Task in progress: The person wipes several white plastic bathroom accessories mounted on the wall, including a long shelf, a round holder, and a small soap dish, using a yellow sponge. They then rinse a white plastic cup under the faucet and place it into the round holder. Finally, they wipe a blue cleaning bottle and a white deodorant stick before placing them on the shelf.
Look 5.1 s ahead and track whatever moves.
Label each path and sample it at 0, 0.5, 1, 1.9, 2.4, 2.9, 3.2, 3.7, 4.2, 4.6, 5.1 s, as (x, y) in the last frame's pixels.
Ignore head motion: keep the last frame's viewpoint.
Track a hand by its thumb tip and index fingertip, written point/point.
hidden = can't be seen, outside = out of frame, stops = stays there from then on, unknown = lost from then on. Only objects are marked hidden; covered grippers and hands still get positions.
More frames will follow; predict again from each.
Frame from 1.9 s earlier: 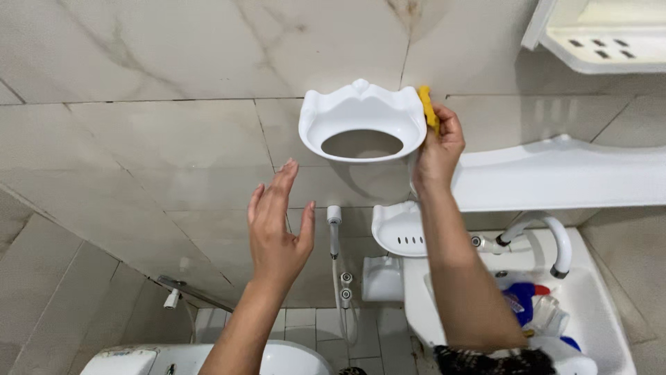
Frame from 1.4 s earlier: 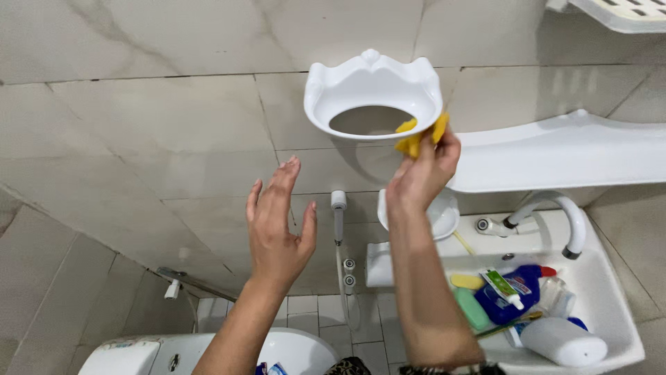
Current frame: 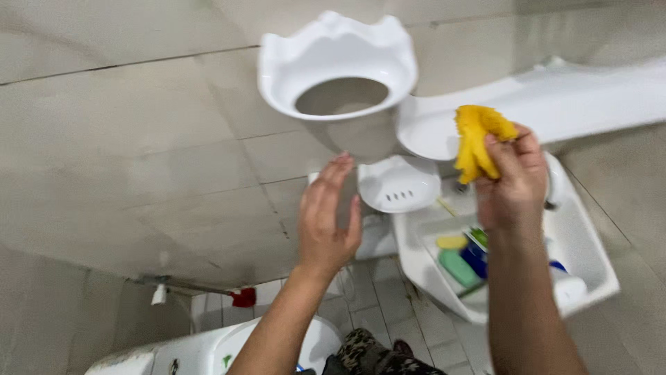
yellow sponge: (479, 140) (590, 264) (593, 295) outside outside outside outside outside outside outside outside
white oval plastic cup: (567, 293) (567, 293) (543, 294) outside outside outside outside outside outside outside (625, 203)
left hand: (354, 198)/(350, 164) (486, 257)/(493, 239) (530, 281)/(510, 268) (646, 199)/(622, 219) outside/(622, 218) (620, 150)/(632, 178) (618, 156)/(626, 168) (620, 162)/(618, 180) (630, 148)/outside (653, 165)/(665, 146) (617, 184)/(646, 183)
right hand: (495, 141)/(498, 125) (593, 262)/(597, 258) (573, 306)/(583, 291) outside outside (643, 256)/outside outside outside (664, 246)/outside outside outside

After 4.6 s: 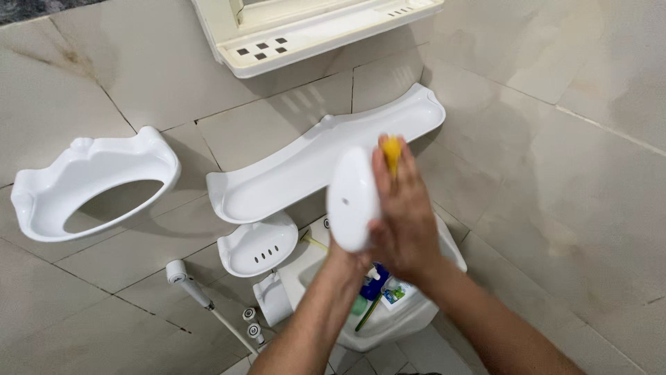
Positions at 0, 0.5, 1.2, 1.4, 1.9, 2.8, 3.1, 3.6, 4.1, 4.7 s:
yellow sponge: (391, 153) (358, 166) (421, 216) (370, 255) hidden hidden hidden (395, 262) (440, 264) (440, 264)
white oval plastic cup: (354, 199) (360, 206) (396, 219) (377, 223) (377, 244) (342, 256) (338, 261) (385, 288) (359, 300) (363, 243)
white handheld bidet sprayer: (186, 281) (186, 281) (186, 281) (186, 281) (186, 281) (190, 281) (198, 286) (306, 279) (336, 274) (340, 255)
left hand: (357, 176)/(372, 158) (368, 190)/(391, 182) (359, 197)/(408, 208) (355, 221)/(375, 181) (359, 205)/(383, 190) (210, 285)/(189, 288) (206, 283)/(194, 285) (318, 283)/(302, 275) (347, 281)/(331, 281) (351, 262)/(334, 262)
right hand: (375, 219)/(384, 157) (378, 199)/(356, 172) (415, 216)/(425, 203) (366, 272)/(379, 251) (382, 259)/(371, 244) (303, 288)/(322, 281) (313, 284)/(333, 272) (378, 272)/(394, 271) (354, 298)/(360, 293) (369, 261)/(368, 262)

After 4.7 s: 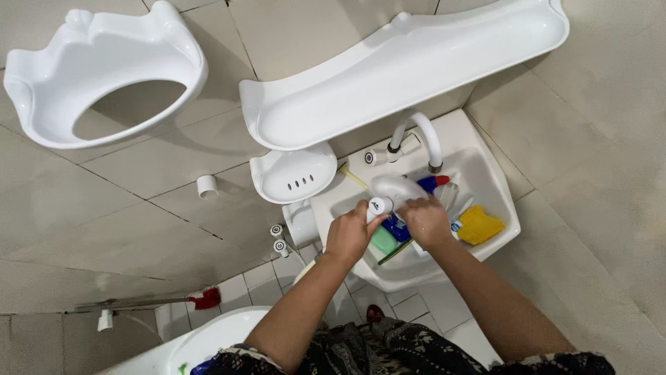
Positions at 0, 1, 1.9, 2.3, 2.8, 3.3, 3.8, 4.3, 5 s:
yellow sponge: (479, 225) (479, 225) (479, 225) (479, 225) (479, 225) (479, 225) (473, 220) (434, 208) (433, 215)
white oval plastic cup: (400, 194) (409, 211) (396, 202) (255, 41) (138, 117) stops
white handheld bidet sprayer: (377, 208) (370, 211) (306, 206) (205, 194) (175, 218) (296, 203) (394, 217) (416, 218) (413, 218)
left hand: (387, 217)/(366, 213) (383, 222)/(363, 214) (323, 210)/(315, 203) (230, 189)/(232, 193) (196, 212)/(199, 214) (312, 208)/(310, 201) (401, 226)/(385, 220) (421, 228)/(406, 215) (420, 227)/(403, 217)
right hand: (405, 216)/(403, 217) (427, 213)/(416, 218) (411, 229)/(404, 219) (294, 97)/(297, 89) (133, 104)/(127, 97) (463, 139)/(457, 143) (475, 232)/(476, 215) (427, 209)/(419, 208) (448, 208)/(430, 209)

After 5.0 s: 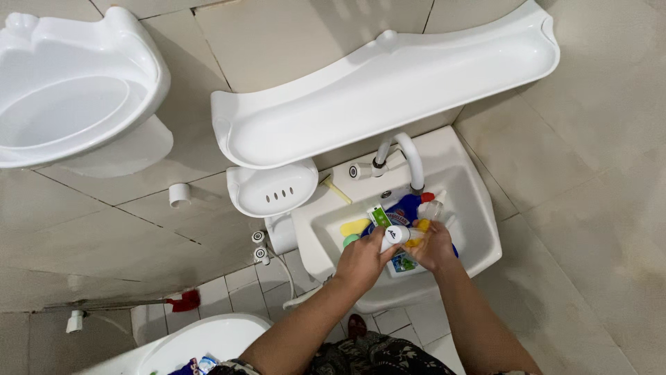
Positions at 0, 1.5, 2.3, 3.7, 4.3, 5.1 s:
yellow sponge: (417, 231) (368, 223) (325, 189) (107, 179) (86, 165) (122, 152)
white handheld bidet sprayer: (393, 236) (228, 227) (206, 206) (162, 221) stops
left hand: (400, 246)/(384, 234) (231, 231)/(216, 223) (210, 222)/(181, 214) (55, 193)/(34, 148) (22, 123)/(79, 123) (29, 120)/(83, 128)
right hand: (433, 224)/(415, 224) (366, 222)/(368, 214) (335, 189)/(345, 174) (161, 197)/(153, 198) (144, 171)/(108, 162) (166, 147)/(159, 130)

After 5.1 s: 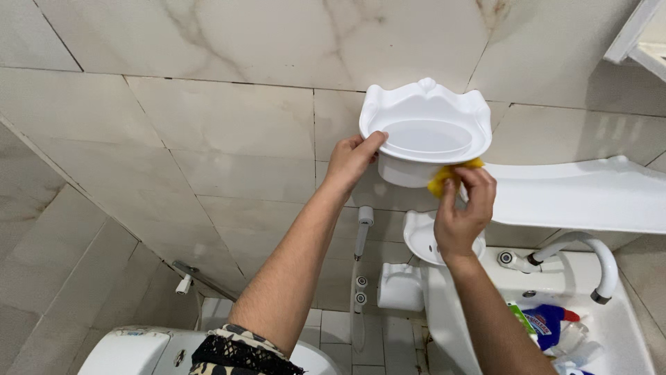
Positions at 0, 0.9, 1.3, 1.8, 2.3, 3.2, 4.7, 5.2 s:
yellow sponge: (450, 176) (390, 191) (454, 192) (418, 184) (444, 181) (394, 141) (375, 129) (401, 141)
left hand: (382, 138)/(379, 150) (379, 140)/(369, 139) (381, 138)/(380, 141) (377, 139)/(381, 146) (379, 141)/(379, 150) (416, 179)/(380, 142) (387, 168)/(356, 129) (393, 174)/(367, 135)
right hand: (451, 181)/(458, 170) (400, 180)/(382, 170) (470, 192)/(451, 179) (407, 186)/(425, 181) (447, 184)/(456, 176) (418, 148)/(403, 148) (385, 148)/(368, 141) (419, 165)/(404, 159)

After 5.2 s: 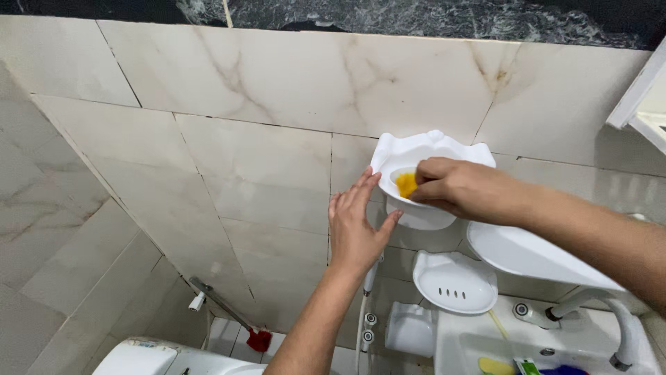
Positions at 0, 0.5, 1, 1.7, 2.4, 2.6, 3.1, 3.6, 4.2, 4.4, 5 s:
yellow sponge: (407, 184) (440, 194) (463, 167) (392, 160) (505, 223) (505, 243) (432, 231) (446, 238) (449, 229) (404, 229) (483, 288)
left hand: (399, 213)/(377, 176) (413, 216)/(383, 178) (421, 217)/(383, 179) (404, 222)/(356, 169) (405, 241)/(386, 187) (401, 247)/(372, 196) (416, 217)/(404, 187) (416, 219)/(406, 191) (406, 192)/(400, 187) (403, 188)/(396, 188) (390, 247)/(384, 240)
right hand: (422, 208)/(409, 201) (461, 212)/(443, 206) (478, 179)/(463, 175) (412, 170)/(397, 168) (492, 204)/(487, 208) (521, 239)/(512, 230) (415, 237)/(435, 228) (440, 242)/(458, 233) (466, 221)/(461, 205) (422, 216)/(407, 201) (489, 292)/(489, 291)

